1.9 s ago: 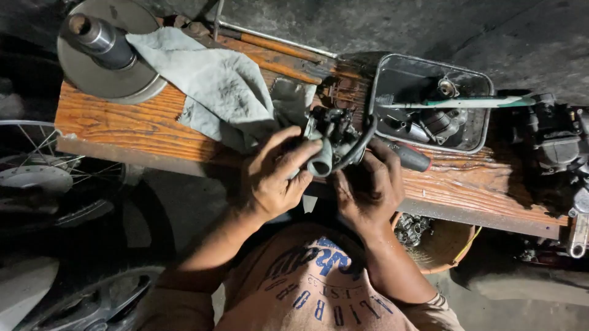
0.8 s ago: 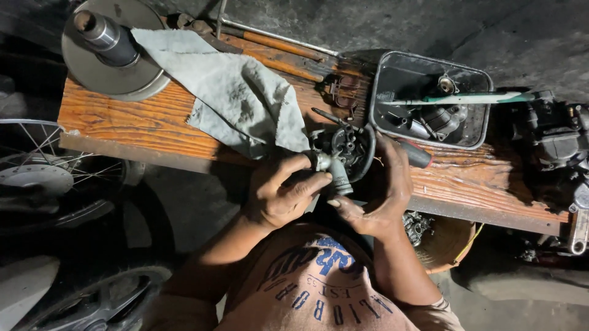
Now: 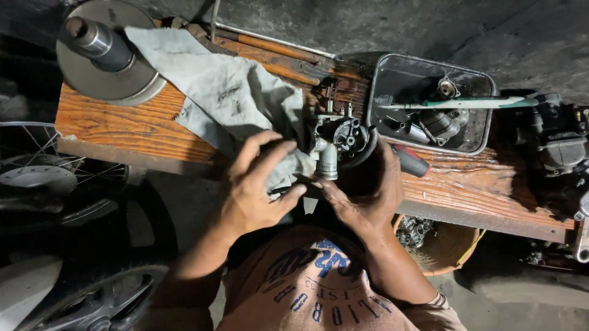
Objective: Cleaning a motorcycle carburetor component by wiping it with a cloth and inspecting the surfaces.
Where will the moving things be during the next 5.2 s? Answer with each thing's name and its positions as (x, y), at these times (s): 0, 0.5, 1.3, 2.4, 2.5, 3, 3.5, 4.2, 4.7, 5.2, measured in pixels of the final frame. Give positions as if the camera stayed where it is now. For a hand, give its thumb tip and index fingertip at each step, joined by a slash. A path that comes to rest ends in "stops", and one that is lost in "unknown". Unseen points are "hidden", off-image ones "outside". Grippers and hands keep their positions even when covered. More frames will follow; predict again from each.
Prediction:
light grey cloth rag: (237, 101) (191, 116) (180, 95) (177, 102) (175, 105) (176, 117) (227, 110) (222, 112) (226, 108) (226, 107)
left hand: (303, 184)/(292, 142) (144, 132)/(130, 128) (197, 134)/(161, 114) (136, 117)/(131, 118) (109, 115)/(109, 116) (130, 123)/(107, 106) (322, 154)/(314, 153) (309, 147)/(305, 116) (323, 154)/(307, 124) (335, 157)/(310, 116)
right hand: (323, 181)/(381, 139) (321, 180)/(378, 138) (324, 179)/(378, 138) (324, 180)/(375, 136) (324, 179)/(376, 138) (321, 179)/(377, 135) (320, 177)/(375, 139) (317, 176)/(361, 141) (317, 173)/(367, 137) (324, 181)/(368, 147)

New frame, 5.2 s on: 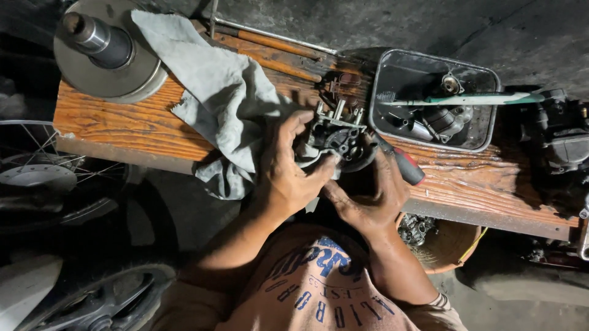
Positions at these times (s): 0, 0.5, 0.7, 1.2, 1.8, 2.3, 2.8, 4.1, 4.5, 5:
left hand: (337, 155)/(312, 113) (318, 149)/(313, 119) (322, 151)/(312, 119) (328, 167)/(312, 107) (333, 152)/(313, 117) (323, 147)/(318, 124) (299, 151)/(305, 135) (317, 149)/(317, 144) (321, 144)/(314, 142) (289, 123)/(288, 120)
right hand: (326, 179)/(371, 144) (328, 166)/(366, 128) (331, 162)/(365, 127) (353, 168)/(363, 130) (351, 166)/(363, 131) (352, 164)/(365, 132) (350, 164)/(364, 132) (359, 162)/(370, 134) (357, 164)/(365, 143) (355, 162)/(364, 144)

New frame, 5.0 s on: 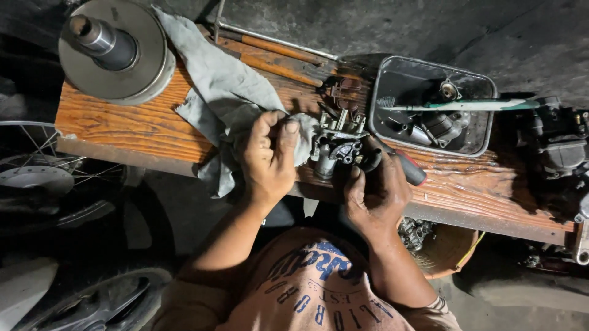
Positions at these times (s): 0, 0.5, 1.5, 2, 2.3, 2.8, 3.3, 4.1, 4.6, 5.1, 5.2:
light grey cloth rag: (234, 105) (232, 98) (239, 96) (239, 94) (236, 94) (246, 98) (240, 98) (235, 93) (236, 91) stops
left hand: (292, 125)/(291, 123) (322, 139)/(317, 113) (239, 105)/(250, 100) (251, 114)/(249, 108) (264, 119)/(256, 115) (315, 138)/(314, 132) (348, 135)/(351, 138) (355, 134)/(345, 135) (355, 131)/(334, 141) (337, 136)/(338, 136) (330, 138)/(338, 138)

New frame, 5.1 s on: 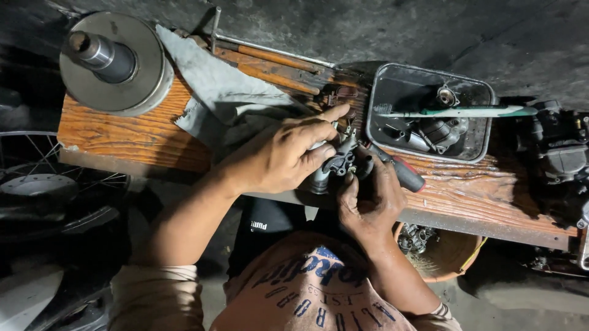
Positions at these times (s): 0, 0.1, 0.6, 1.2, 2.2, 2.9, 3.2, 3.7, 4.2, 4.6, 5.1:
light grey cloth rag: (232, 104) (232, 105) (232, 109) (231, 112) (237, 119) (237, 117) (238, 116) (237, 119) (236, 119) (242, 118) (241, 118)
left hand: (331, 148)/(332, 148) (324, 151)/(332, 150) (334, 151)/(330, 153) (282, 117)/(299, 135) (321, 144)/(324, 139) (346, 159)/(335, 159) (338, 166)/(333, 163) (349, 162)/(335, 156) (337, 151)/(336, 143) (365, 161)/(361, 142) (344, 165)/(351, 144)

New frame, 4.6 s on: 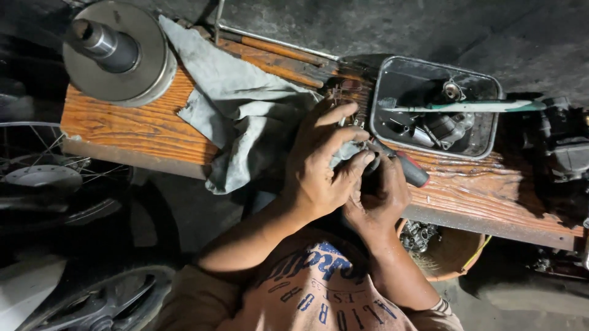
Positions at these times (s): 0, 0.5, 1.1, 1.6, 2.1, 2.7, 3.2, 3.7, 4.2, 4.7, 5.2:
metal carburetor body with black hose: (344, 153) (342, 153) (340, 152) (340, 151) (338, 151) (338, 150) (337, 149) (335, 154) stops
light grey cloth rag: (245, 108) (244, 107) (246, 107) (246, 104) (239, 101) (242, 97) (235, 88) (239, 91) stops
left hand: (369, 152)/(365, 134) (347, 157)/(355, 135) (325, 152)/(338, 131) (318, 146)/(334, 116) (292, 137)/(308, 110) (321, 121)/(328, 113) (336, 106)/(331, 84) (327, 123)/(324, 127) (319, 103)/(308, 125) (320, 123)/(318, 130) (328, 119)/(313, 132)
right hand: (357, 175)/(372, 146) (359, 168)/(370, 143) (355, 166)/(365, 145) stops

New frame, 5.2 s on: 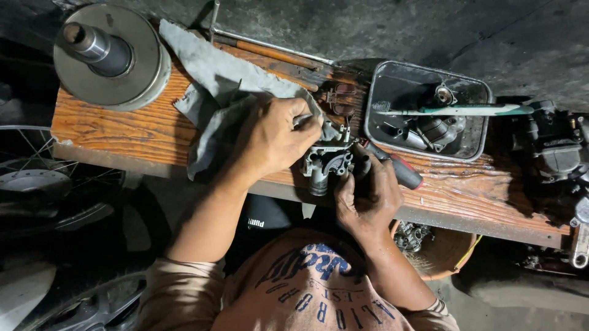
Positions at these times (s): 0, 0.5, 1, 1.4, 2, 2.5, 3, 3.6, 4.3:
light grey cloth rag: (235, 99) (237, 100) (238, 99) (243, 96) (238, 100) (240, 97) (241, 105) (255, 152) (382, 252)
left hand: (323, 123)/(309, 136) (305, 124)/(304, 127) (309, 132)/(308, 133) (273, 104)/(283, 114) (308, 129)/(312, 131) (264, 109)/(271, 122) (251, 130)/(257, 146) (320, 245)/(322, 233) (313, 253)/(316, 209)
right hand: (348, 171)/(358, 149) (347, 172)/(356, 149) (352, 171)/(359, 148) (350, 170)/(359, 147) (350, 171)/(358, 147) (347, 173)/(358, 150) (356, 179)/(376, 156) (320, 235)/(325, 218) (475, 267)/(450, 256)

